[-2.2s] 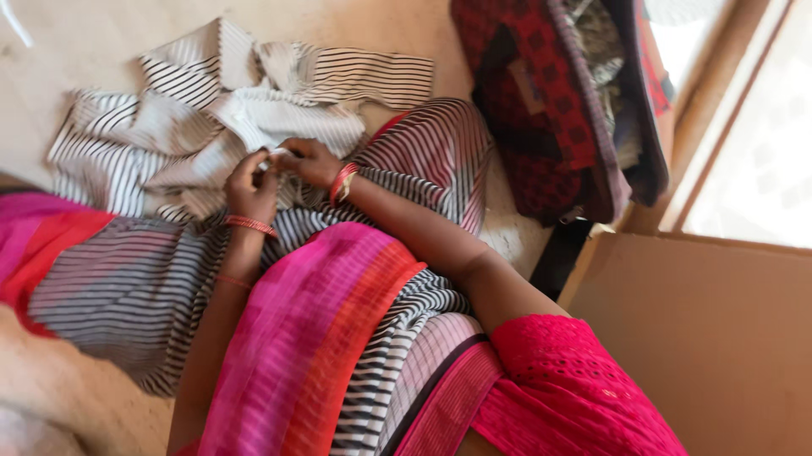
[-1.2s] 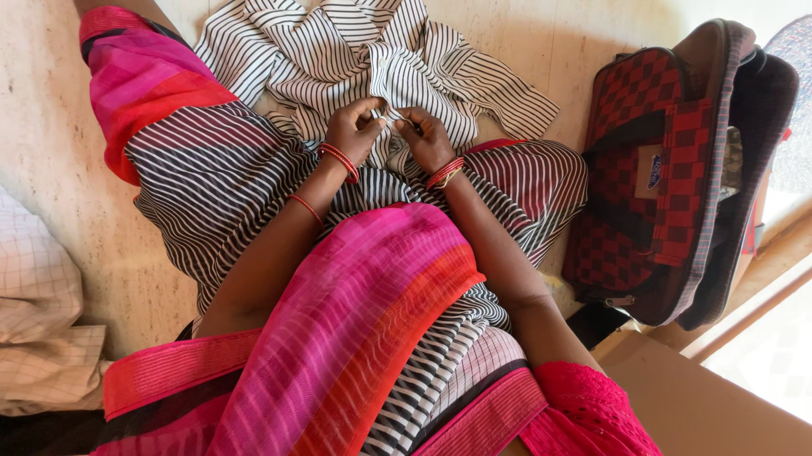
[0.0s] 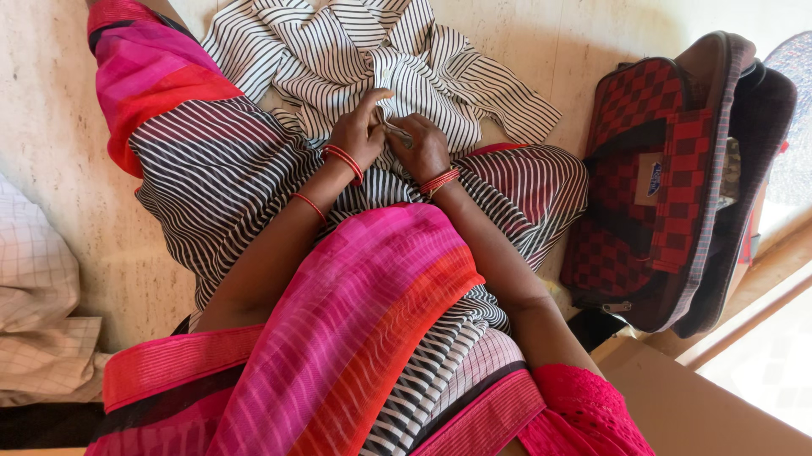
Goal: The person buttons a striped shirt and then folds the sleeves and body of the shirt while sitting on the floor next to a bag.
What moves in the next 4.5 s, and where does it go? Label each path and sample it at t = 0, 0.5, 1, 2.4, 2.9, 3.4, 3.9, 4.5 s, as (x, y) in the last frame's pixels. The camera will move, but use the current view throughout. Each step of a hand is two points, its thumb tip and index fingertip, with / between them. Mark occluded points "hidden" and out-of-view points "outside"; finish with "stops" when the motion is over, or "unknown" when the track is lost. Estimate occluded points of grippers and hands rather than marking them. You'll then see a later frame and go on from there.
white shirt with black stripes: (374, 70) (372, 70) (371, 71) (376, 73) (360, 70) (371, 79) (368, 84) (367, 87)
left hand: (379, 128)/(382, 99) (387, 121)/(383, 118) (389, 121)/(383, 118) (362, 60)/(352, 31) (374, 121)/(353, 107) (369, 123)/(375, 112) (377, 129)/(377, 116) (380, 134)/(377, 121)
right hand: (389, 134)/(392, 119) (391, 129)/(396, 119) (397, 120)/(400, 116) (402, 118)/(406, 102) (394, 120)/(398, 110) (400, 120)/(396, 121) (391, 127)/(397, 129) (390, 134)/(392, 140)

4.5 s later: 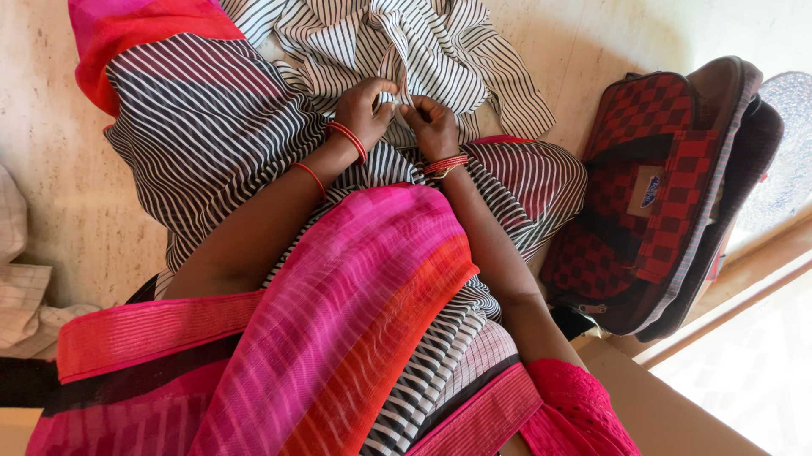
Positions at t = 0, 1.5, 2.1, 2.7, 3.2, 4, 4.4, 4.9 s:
white shirt with black stripes: (387, 51) (388, 52) (387, 51) (392, 51) (403, 49) (395, 45) (398, 49) (415, 45)
left hand: (393, 104)/(393, 90) (389, 106)/(386, 90) (388, 98)/(377, 75) (386, 86)/(374, 71) (384, 12)/(369, 10) (389, 100)/(382, 101) (388, 98)/(368, 84) (406, 4)/(414, 0)
right hand: (403, 106)/(403, 113) (401, 110)/(402, 104) (398, 107)/(401, 102) (403, 99)/(400, 85) (425, 95)/(430, 76) (411, 97)/(416, 96) (427, 96)/(415, 101) (485, 25)/(471, 32)

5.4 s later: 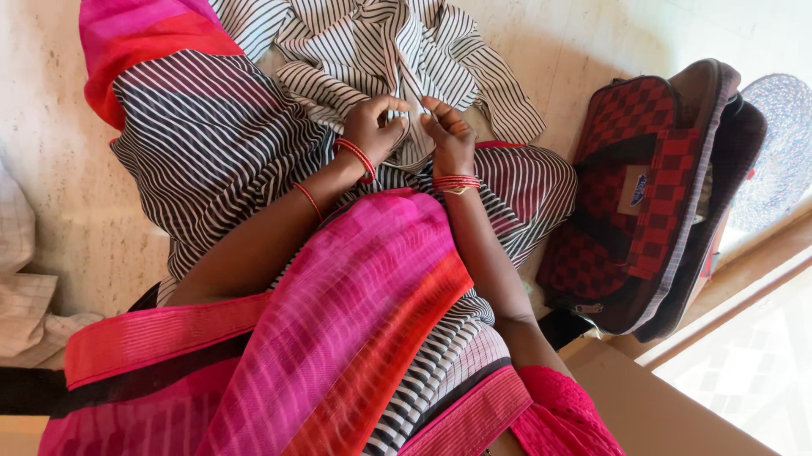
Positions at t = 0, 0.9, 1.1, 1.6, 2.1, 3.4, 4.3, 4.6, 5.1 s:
left hand: (404, 120)/(405, 112) (394, 120)/(397, 110) (393, 122)/(395, 109) (391, 122)/(388, 105) (389, 120)/(383, 101) (396, 120)/(395, 107) (403, 130)/(395, 116) (400, 133)/(395, 125) (306, 52)/(297, 35)
right hand: (426, 118)/(429, 100) (406, 125)/(404, 122) (406, 125)/(404, 120) (403, 127)/(399, 125) (407, 123)/(397, 123) (394, 131)/(398, 119) (403, 126)/(405, 120) (404, 128)/(404, 119) (440, 101)/(467, 86)

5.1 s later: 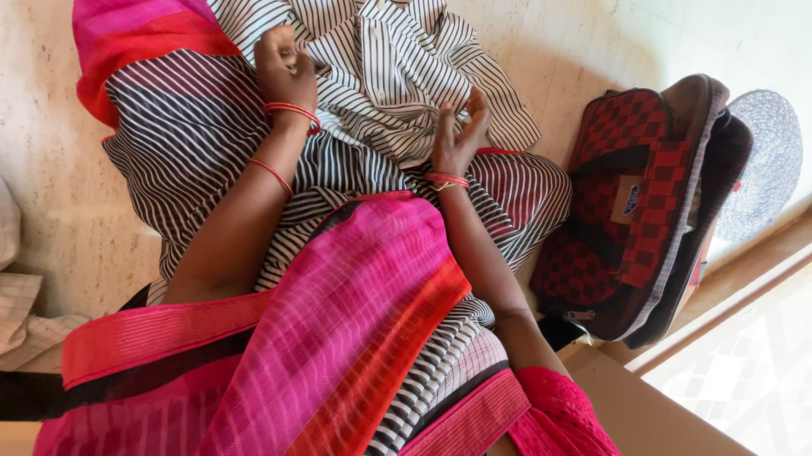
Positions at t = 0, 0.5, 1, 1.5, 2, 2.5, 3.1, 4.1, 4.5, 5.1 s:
white shirt with black stripes: (383, 73) (406, 44) (451, 9) outside (453, 1) (480, 11) (477, 1) outside outside outside
left hand: (306, 52)/(298, 35) (297, 47)/outside outside outside outside (370, 76)/(332, 58) (384, 85)/(379, 62) (363, 55)/outside (306, 10)/outside (314, 13)/(287, 8)
right hand: (440, 104)/(467, 89) (426, 113)/(444, 70) (484, 90)/(490, 53) (434, 117)/(422, 100) (601, 86)/(593, 79) (459, 107)/(463, 90) (409, 118)/(411, 92) (489, 77)/(523, 67) (445, 88)/(477, 62) (423, 102)/(457, 73)

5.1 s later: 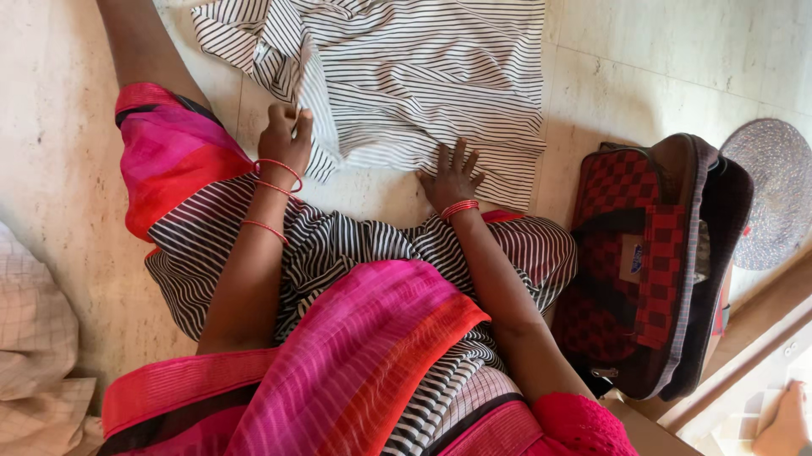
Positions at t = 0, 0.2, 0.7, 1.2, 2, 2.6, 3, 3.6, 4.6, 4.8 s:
white shirt with black stripes: (406, 82) (407, 84) (399, 86) (399, 83) (431, 76) (423, 80) (407, 71) (402, 57) (409, 95) (415, 98)
left hand: (312, 119)/(290, 117) (319, 150)/(284, 144) (307, 111)/(278, 74) (318, 85)/(278, 42) (258, 107)/(252, 102) (348, 137)/(332, 121) (343, 116)/(311, 64) (322, 112)/(298, 61) (328, 144)/(325, 134) (309, 146)/(312, 123)
right hand: (416, 174)/(444, 145) (417, 173)/(444, 144) (416, 181)/(457, 141) (398, 130)/(419, 96) (428, 117)/(464, 85) (426, 147)/(442, 132) (437, 140)/(488, 116) (448, 138)/(492, 98) (379, 197)/(370, 183) (377, 199)/(370, 181)

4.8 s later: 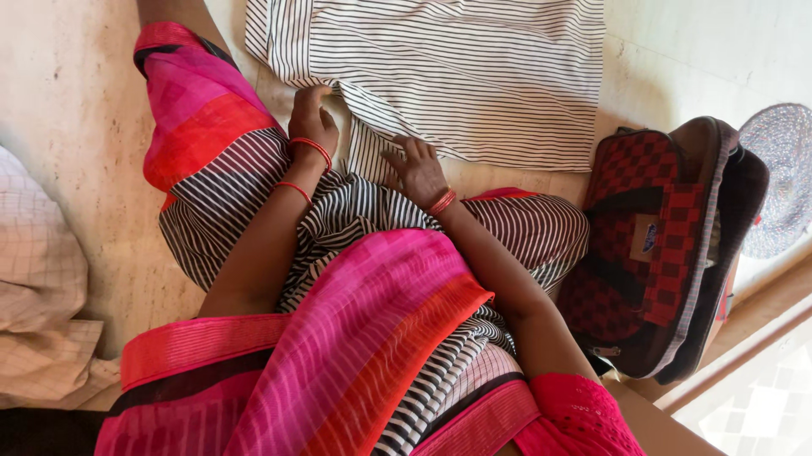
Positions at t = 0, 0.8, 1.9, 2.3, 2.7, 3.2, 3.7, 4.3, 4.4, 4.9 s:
white shirt with black stripes: (438, 70) (428, 67) (432, 70) (422, 69) (420, 62) (436, 46) (427, 49) (428, 57) (430, 58) (425, 52)
left hand: (326, 113)/(329, 89) (348, 129)/(348, 78) (304, 105)/(299, 100) (288, 108)/(283, 102) (324, 97)/(316, 71) (299, 75)/(297, 53) (368, 117)/(351, 85) (343, 110)/(298, 73) (342, 111)/(298, 74) (353, 120)/(298, 75)
right hand: (391, 173)/(386, 154) (440, 126)/(432, 122) (531, 175)/(537, 156) (545, 170)/(556, 162) (558, 153)/(558, 152) (591, 132)/(589, 129) (431, 135)/(456, 100) (526, 120)/(571, 127) (534, 121)/(577, 133) (431, 124)/(461, 98)

